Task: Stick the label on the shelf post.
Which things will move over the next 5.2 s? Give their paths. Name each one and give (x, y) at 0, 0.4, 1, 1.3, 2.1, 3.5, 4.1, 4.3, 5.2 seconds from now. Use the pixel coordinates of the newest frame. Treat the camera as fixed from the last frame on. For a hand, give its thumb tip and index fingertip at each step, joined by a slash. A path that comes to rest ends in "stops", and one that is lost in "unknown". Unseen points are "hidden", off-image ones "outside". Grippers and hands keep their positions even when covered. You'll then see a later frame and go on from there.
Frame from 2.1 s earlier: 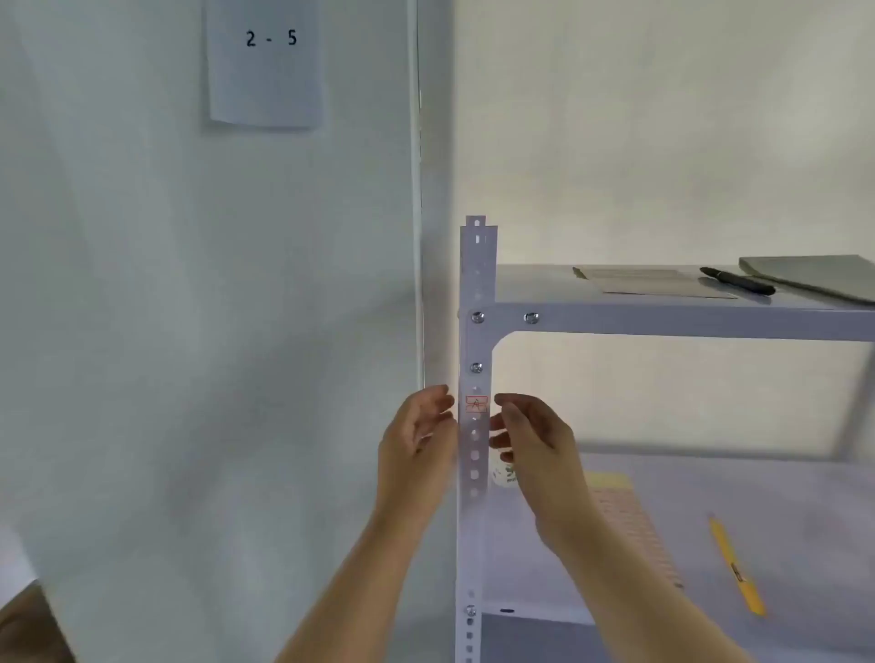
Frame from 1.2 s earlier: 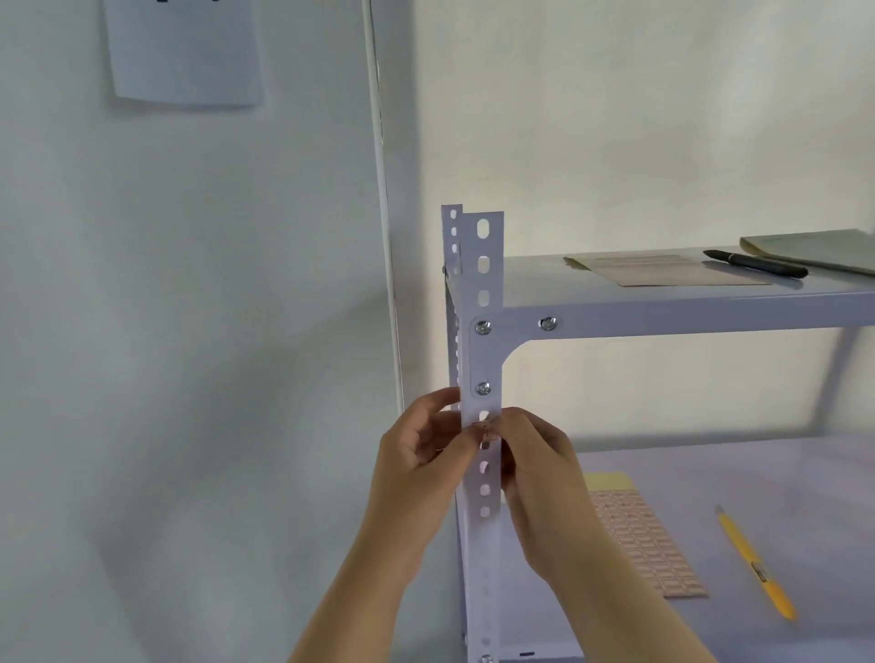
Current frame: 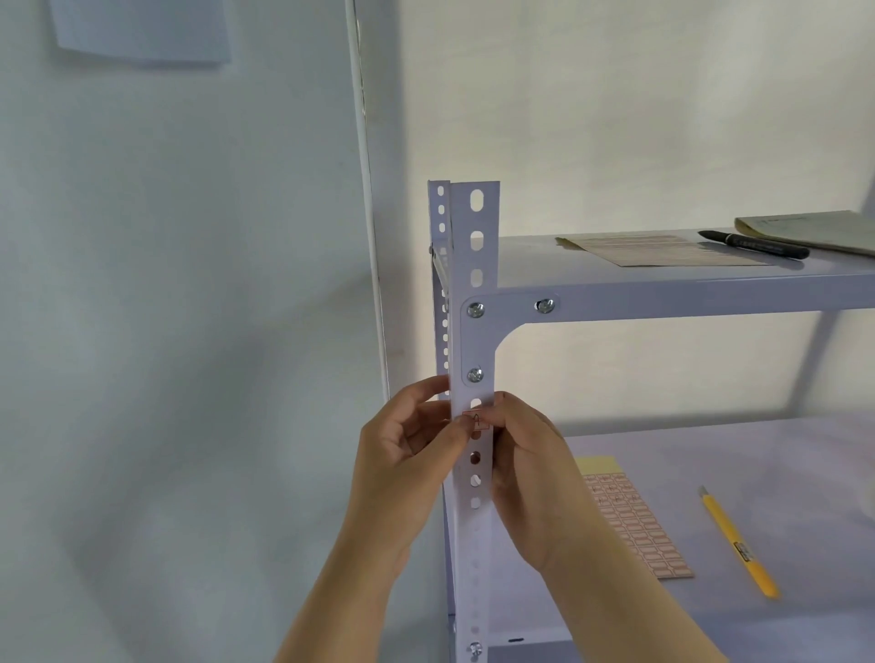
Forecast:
right hand: (477, 413)/(458, 421) (480, 413)/(453, 417) (481, 413)/(453, 417) (478, 417)/(450, 414) (475, 419)/(447, 412) (492, 416)/(491, 414) (485, 408)/(496, 421) (489, 414)/(495, 409) (514, 426)/(510, 428)

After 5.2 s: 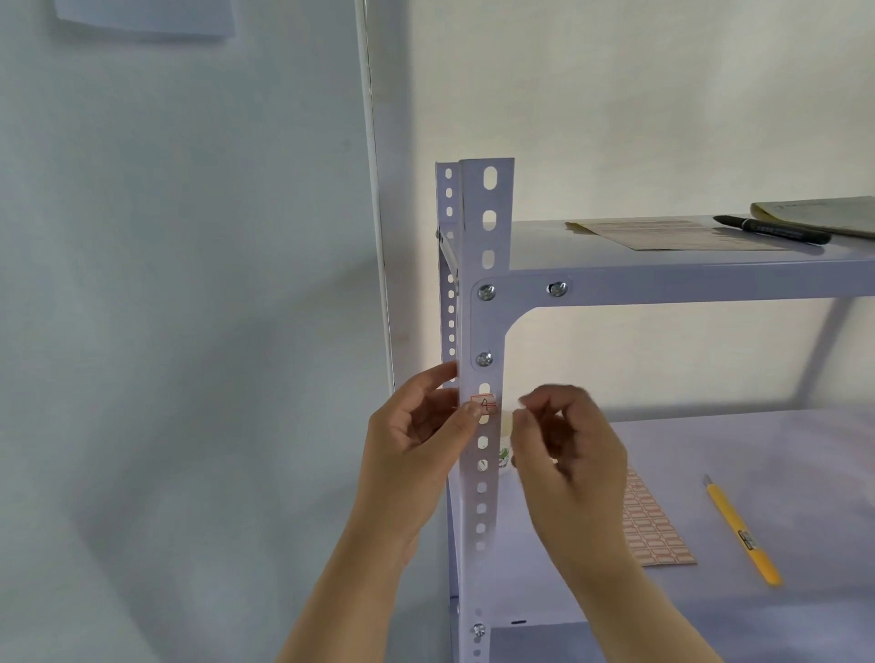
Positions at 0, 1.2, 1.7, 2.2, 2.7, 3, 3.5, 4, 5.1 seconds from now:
left hand: (481, 405)/(473, 365) (473, 407)/(473, 365) (480, 404)/(458, 379) (496, 415)/(505, 398) (455, 401)/(470, 403) (446, 404)/(459, 398) (456, 403)/(464, 397) stops
right hand: (523, 411)/(519, 412) (483, 408)/(452, 394) (507, 398)/(506, 407) (514, 412)/(503, 430) (520, 401)/(510, 404) (492, 402)/(485, 417) (489, 400)/(491, 418) (483, 408)/(495, 413) (484, 403)/(488, 406)

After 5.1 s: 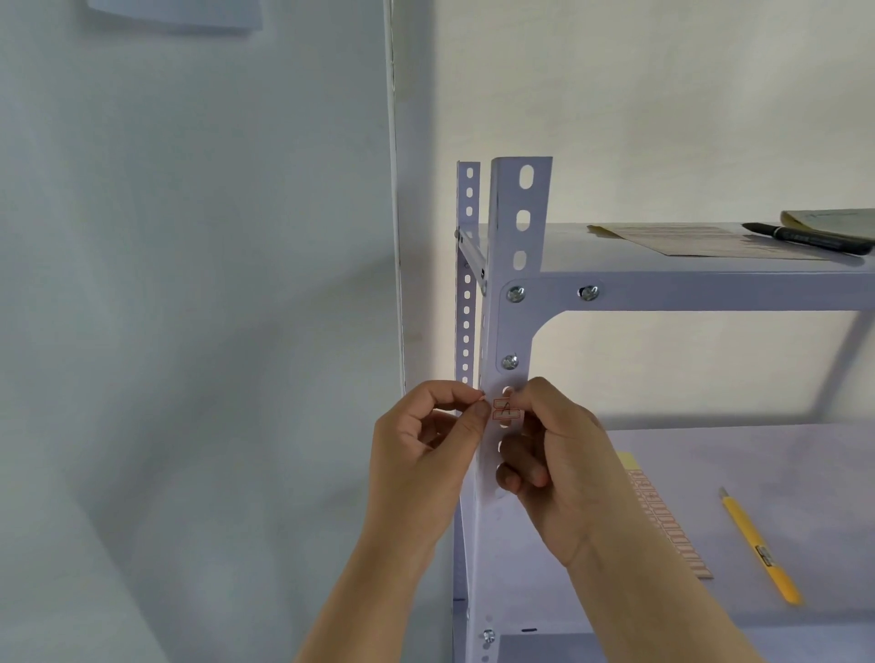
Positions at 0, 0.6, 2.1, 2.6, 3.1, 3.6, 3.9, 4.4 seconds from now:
left hand: (480, 405)/(486, 404) (479, 405)/(487, 402) (481, 406)/(490, 401) (490, 411)/(487, 410) (505, 404)/(513, 409) (509, 402)/(515, 408) (512, 408)/(517, 407) (509, 407)/(518, 396)
right hand: (507, 407)/(512, 411) (503, 416)/(516, 421) (525, 390)/(522, 403) (522, 411)/(539, 413) (524, 408)/(507, 404) stops

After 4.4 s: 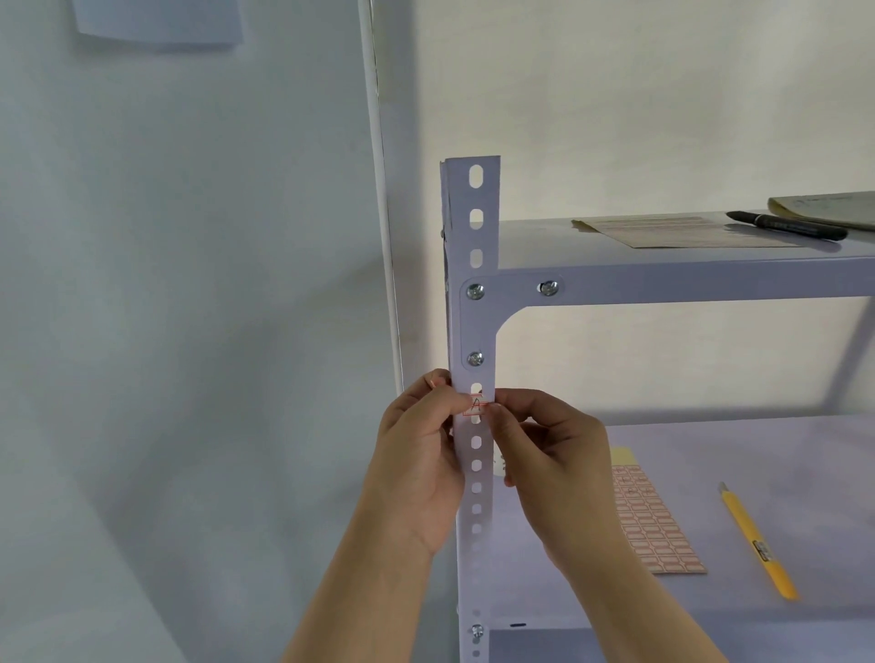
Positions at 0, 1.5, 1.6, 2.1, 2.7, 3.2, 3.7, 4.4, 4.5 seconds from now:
left hand: (479, 403)/(491, 392) (481, 411)/(486, 398) (483, 412)/(475, 391) (466, 409)/(465, 403) (443, 386)/(447, 407) (454, 395)/(451, 403) (457, 391)/(453, 406) (454, 400)/(454, 399) (457, 399)/(456, 403)

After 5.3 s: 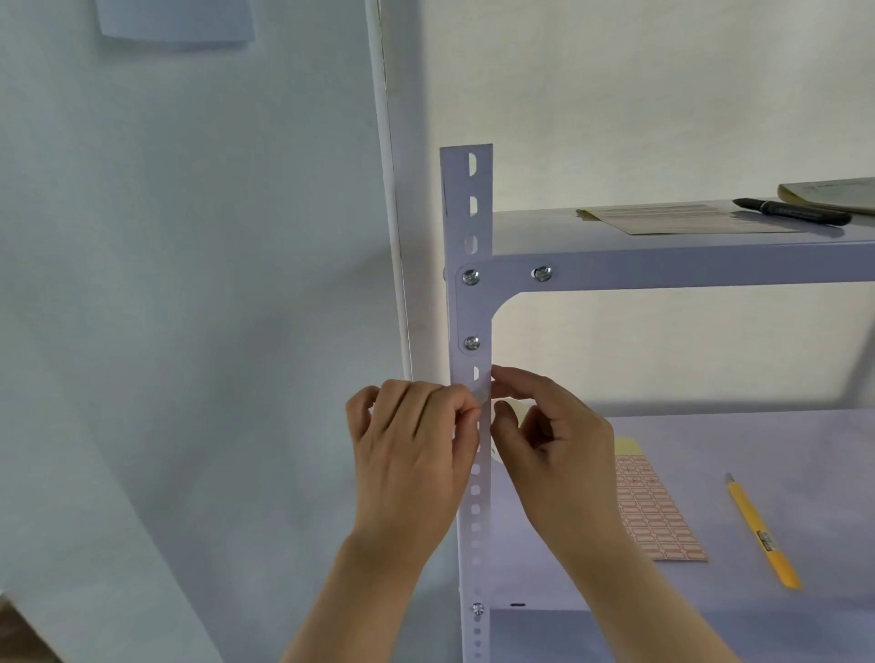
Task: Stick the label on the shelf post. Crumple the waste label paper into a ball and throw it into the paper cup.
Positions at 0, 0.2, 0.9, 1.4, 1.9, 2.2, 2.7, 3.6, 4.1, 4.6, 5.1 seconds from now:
small red-bordered label sticker: hidden hidden (507, 415) (527, 412) (520, 409) (516, 409) (520, 401) (525, 402) (542, 407) (535, 399) (546, 405)
left hand: (458, 399)/(455, 416) (462, 407)/(461, 426) (496, 420)/(500, 404) (513, 413)/(527, 405) (510, 412)/(524, 402) (507, 407)/(504, 398) (513, 408)/(520, 381) (515, 406)/(521, 397) (530, 410)/(544, 405) (509, 386)/(521, 400) (525, 394)/(545, 391)
right hand: (500, 407)/(487, 378) (496, 410)/(490, 384) (517, 426)/(509, 410) (540, 428)/(535, 400) (531, 418)/(528, 420) (523, 408)/(522, 416) (530, 413)/(518, 392) (536, 413)/(541, 406) (534, 413)/(537, 399) (545, 406)/(551, 392) (557, 405)/(559, 403)

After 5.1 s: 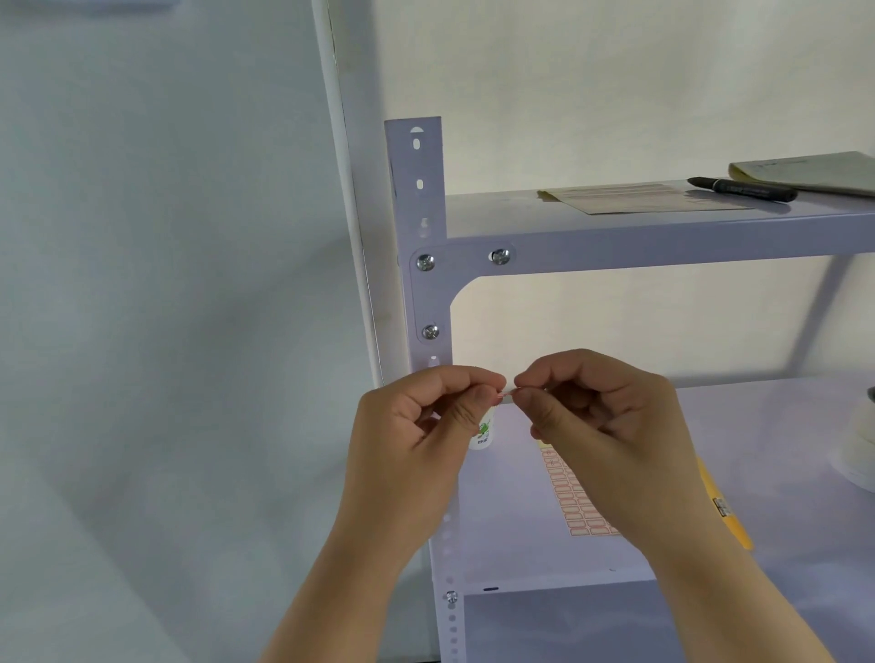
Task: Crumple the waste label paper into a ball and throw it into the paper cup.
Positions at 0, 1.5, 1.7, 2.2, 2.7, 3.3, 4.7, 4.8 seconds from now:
small red-bordered label sticker: (507, 394) (530, 385) (544, 388) (571, 393) (628, 413) (584, 395) hidden hidden
left hand: (486, 384)/(506, 380) (521, 393)/(530, 387) (529, 394)/(546, 388) (558, 402)/(578, 392) (617, 418)/(641, 403) (568, 402)/(593, 399) (520, 385)/(533, 382) (547, 407)/(555, 403)
right hand: (519, 393)/(520, 391) (539, 401)/(531, 397) (551, 401)/(540, 400) (583, 393)/(576, 404) (637, 418)/(632, 418) (596, 400)/(589, 412) (615, 396)/(605, 399) (612, 409)/(603, 406)

